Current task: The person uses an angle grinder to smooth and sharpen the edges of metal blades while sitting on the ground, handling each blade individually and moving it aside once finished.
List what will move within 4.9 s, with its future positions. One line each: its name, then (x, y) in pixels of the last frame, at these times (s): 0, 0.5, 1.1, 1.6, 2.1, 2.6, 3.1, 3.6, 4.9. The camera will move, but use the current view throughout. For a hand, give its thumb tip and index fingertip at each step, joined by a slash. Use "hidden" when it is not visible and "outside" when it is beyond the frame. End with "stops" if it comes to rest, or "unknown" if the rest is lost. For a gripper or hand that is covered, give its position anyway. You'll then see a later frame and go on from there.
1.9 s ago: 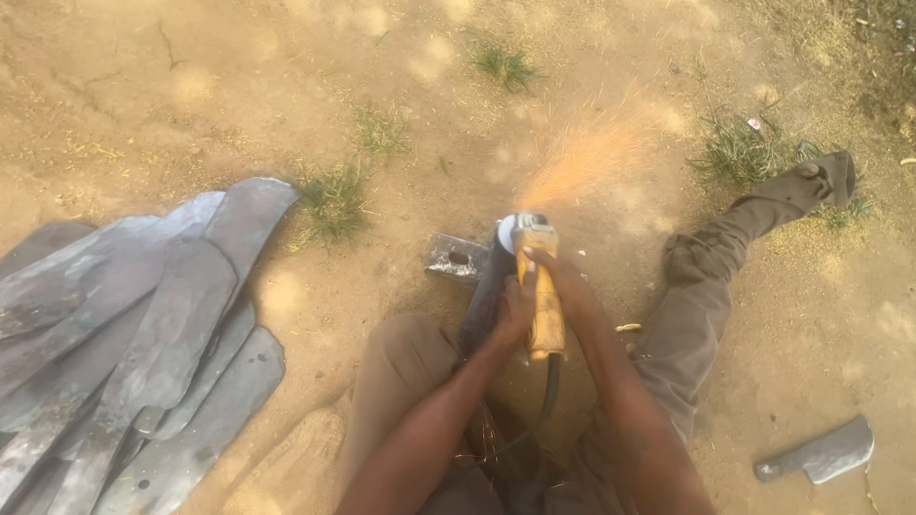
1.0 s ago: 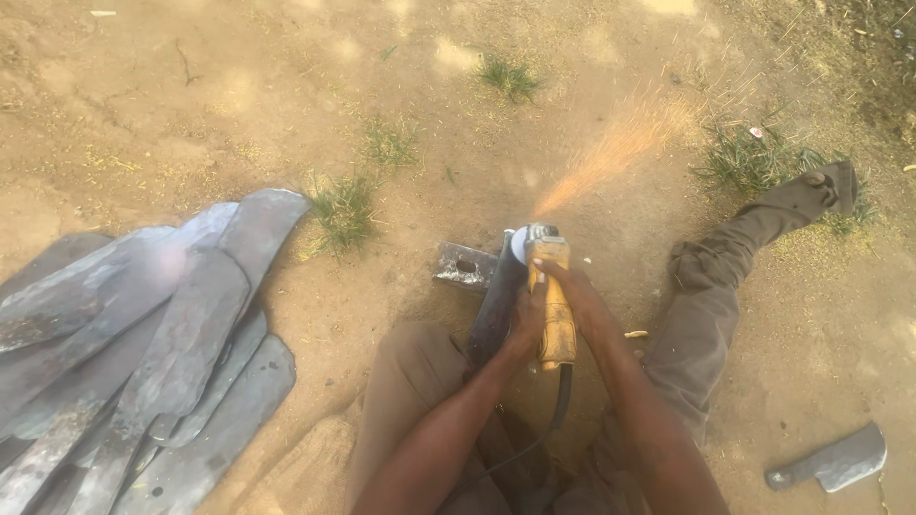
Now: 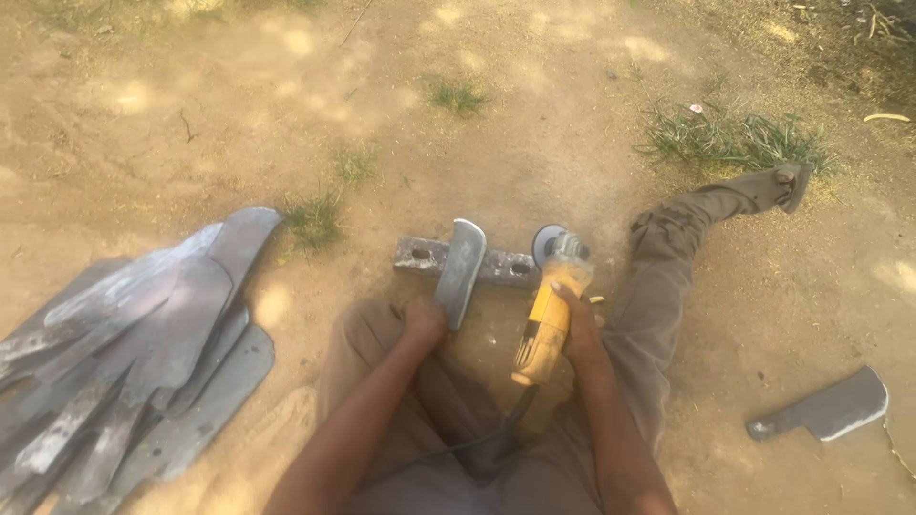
yellow angle grinder: (551, 303) (588, 314) (538, 302) (506, 268) (501, 271) (502, 271) (499, 271) (501, 274) (511, 269)
cleaver-shaped metal blade: (458, 279) (471, 271) (475, 220) (467, 221) (462, 224) (468, 220) (463, 223) (464, 227) (473, 232)
left hand: (447, 308)/(441, 305) (444, 320)/(433, 303) (447, 189)/(442, 193) (466, 189)/(465, 187) (479, 182)/(476, 182) (480, 180)/(477, 180) (482, 180)/(475, 183) (495, 185)/(489, 188) (478, 210)/(485, 213)
right hand: (558, 287)/(547, 284) (603, 294)/(583, 290) (535, 279)/(524, 278) (499, 240)/(493, 249) (499, 245)/(492, 253) (502, 243)/(494, 245) (497, 244)/(492, 246) (496, 249)/(496, 251) (510, 238)/(507, 246)

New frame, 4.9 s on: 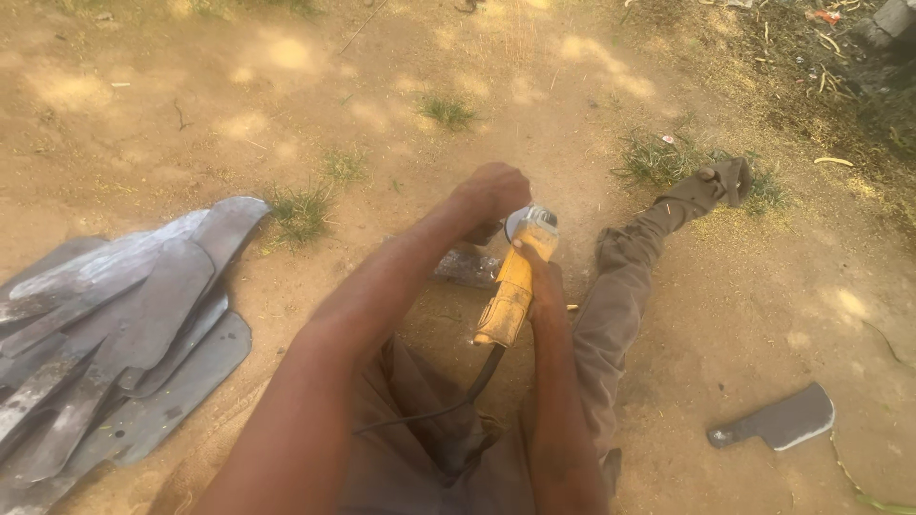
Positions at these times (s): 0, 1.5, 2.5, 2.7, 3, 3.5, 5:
yellow angle grinder: (517, 275) (509, 277) (510, 277) (510, 274) (532, 284) (519, 297) (574, 355)
cleaver-shaped metal blade: (484, 233) (477, 227) (478, 232) (479, 234) (484, 231) (559, 145) hidden
left hand: (487, 216)/(494, 220) (504, 192)/(500, 197) (517, 196)/(514, 200) (513, 199)/(512, 203) (504, 198)/(500, 201) (525, 130)/(529, 112) (162, 423)/(111, 410)
right hand: (518, 243)/(513, 253) (515, 247)/(502, 248) (513, 246)/(503, 255) (513, 243)/(503, 251) (546, 254)/(531, 256) (525, 268)/(516, 264) (524, 311)/(509, 312)

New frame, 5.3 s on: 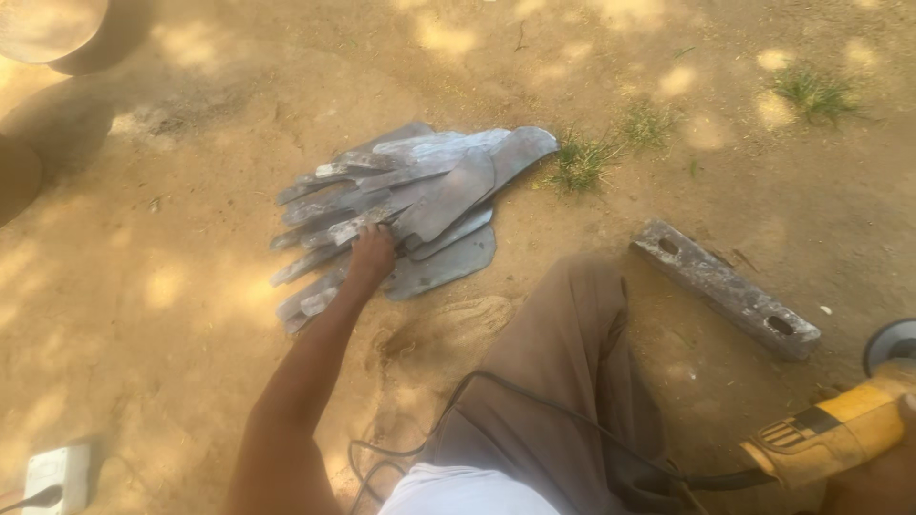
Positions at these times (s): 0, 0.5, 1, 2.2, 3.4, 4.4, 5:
yellow angle grinder: (844, 422) (819, 404) (844, 412) (871, 438) (818, 387) (826, 389) (745, 367)
cleaver-shaped metal blade: (441, 203) (461, 192) (794, 214) (786, 294) (773, 297) (769, 298) (736, 291)
left hand: (388, 247)/(381, 229) (412, 257)/(406, 250) (615, 256)/(605, 259) (653, 265)/(641, 254) (650, 271)/(636, 260) (648, 270)/(636, 261) (646, 271)/(627, 268)
right hand: (880, 401)/(847, 384) (867, 391)/(829, 378) (890, 398)/(853, 379) (913, 412)/(872, 402) (870, 354)/(824, 343) (861, 354)/(826, 350) (762, 331)/(735, 335)

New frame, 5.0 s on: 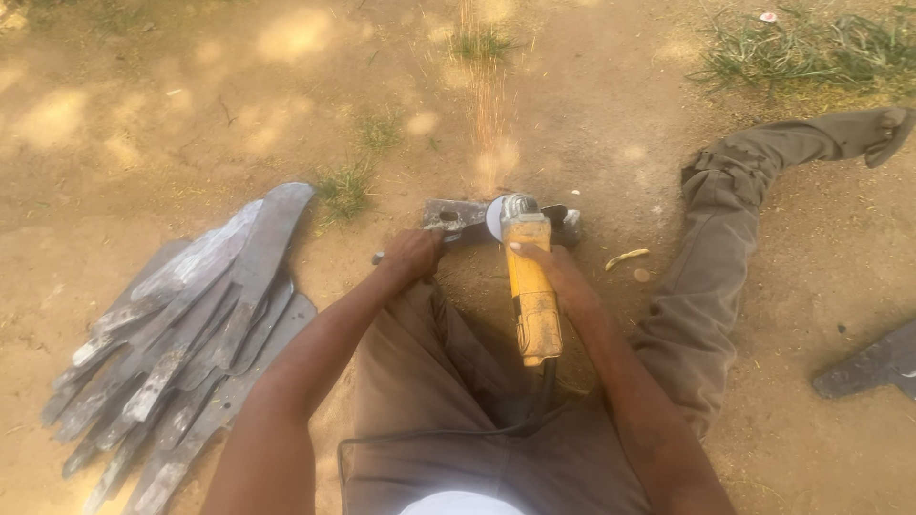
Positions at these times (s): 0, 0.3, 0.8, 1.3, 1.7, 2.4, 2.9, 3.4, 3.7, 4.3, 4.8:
yellow angle grinder: (530, 279) (521, 281) (536, 278) (513, 285) (546, 270) (550, 272) (525, 273) (593, 253) (582, 253) (592, 257) (542, 273)
cleaver-shaped metal blade: (477, 233) (471, 236) (479, 234) (475, 238) (485, 232) (484, 232) (477, 226) (497, 223) (493, 223) (496, 224) (484, 231)
right hand: (517, 247)/(513, 258) (507, 253)/(506, 264) (525, 252)/(526, 259) (498, 258)/(498, 264) (537, 239)/(535, 243) (539, 241)/(537, 245) (515, 245)/(512, 252) (595, 215)/(581, 222) (582, 218)/(571, 227) (599, 221)/(581, 229) (532, 242)/(529, 250)

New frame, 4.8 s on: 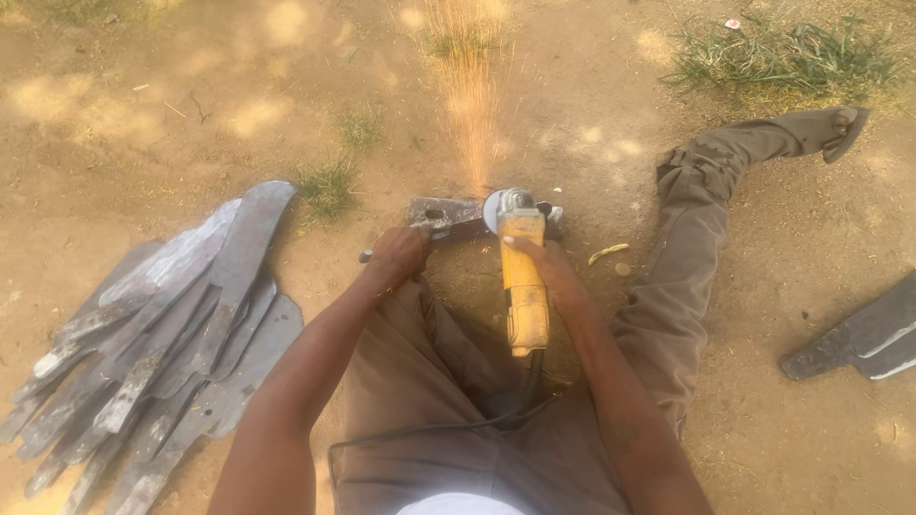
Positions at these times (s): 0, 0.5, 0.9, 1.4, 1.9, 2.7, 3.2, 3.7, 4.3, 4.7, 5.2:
yellow angle grinder: (522, 272) (518, 270) (535, 262) (494, 277) (562, 263) (577, 258) (580, 260) (590, 256) (619, 247) (614, 254) (553, 207)
cleaver-shaped metal blade: (464, 230) (464, 229) (468, 230) (454, 234) (481, 229) (479, 229) (483, 227) (481, 223) (465, 208) (463, 209) (455, 218)
left hand: (429, 244)/(419, 240) (427, 244)/(417, 249) (420, 247)/(419, 243) (428, 248)/(421, 248) (433, 250)/(426, 248) (429, 247)/(421, 247) (433, 243)/(422, 247) (435, 246)/(425, 237) (430, 253)/(417, 243) (446, 255)/(450, 237) (538, 193)/(562, 203)
right hand: (512, 241)/(509, 249) (506, 242)/(505, 251) (525, 232)/(521, 239) (481, 250)/(480, 256) (559, 229)/(549, 238) (589, 220)/(568, 228) (589, 222)/(566, 231) (601, 220)/(582, 227) (637, 212)/(616, 213) (627, 221)/(604, 222) (544, 169)/(546, 185)

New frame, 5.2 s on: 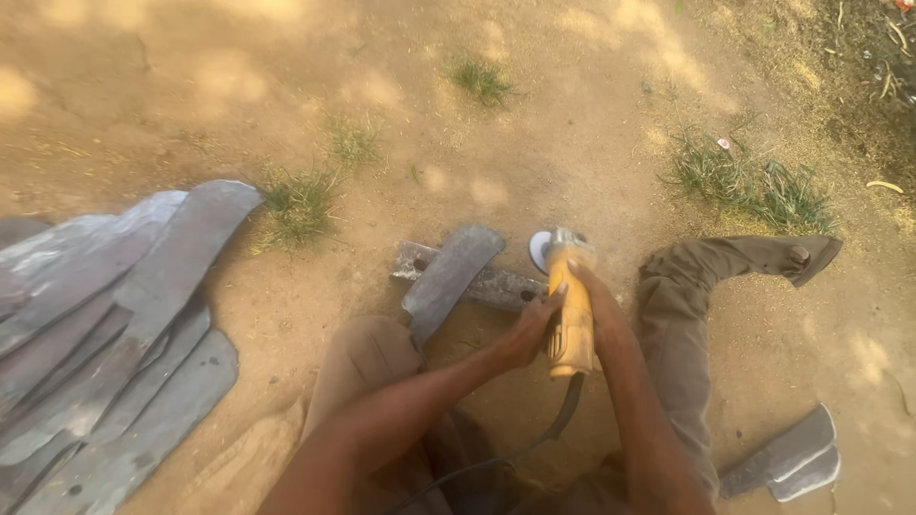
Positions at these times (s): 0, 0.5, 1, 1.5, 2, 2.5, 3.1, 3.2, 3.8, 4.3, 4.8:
yellow angle grinder: (570, 302) (532, 269) (544, 280) (548, 286) (546, 281) (558, 303) (540, 307) (536, 305) (536, 302) (538, 309) (543, 315)
left hand: (563, 287)/(576, 299) (528, 252)/(538, 267) (546, 264)/(547, 277) (550, 270)/(553, 280) (542, 263)/(548, 276) (559, 289)/(562, 295) (537, 299)/(524, 312) (531, 292)/(521, 313) (534, 291)/(523, 311) (537, 297)/(523, 319) (543, 299)/(527, 313)
right hand: (573, 263)/(561, 272) (517, 225)/(502, 242) (536, 233)/(515, 238) (545, 243)/(525, 256) (539, 237)/(521, 252) (557, 264)/(537, 283) (534, 273)/(525, 285) (526, 271)/(520, 283) (529, 268)/(522, 280) (533, 270)/(525, 283) (542, 280)/(532, 291)

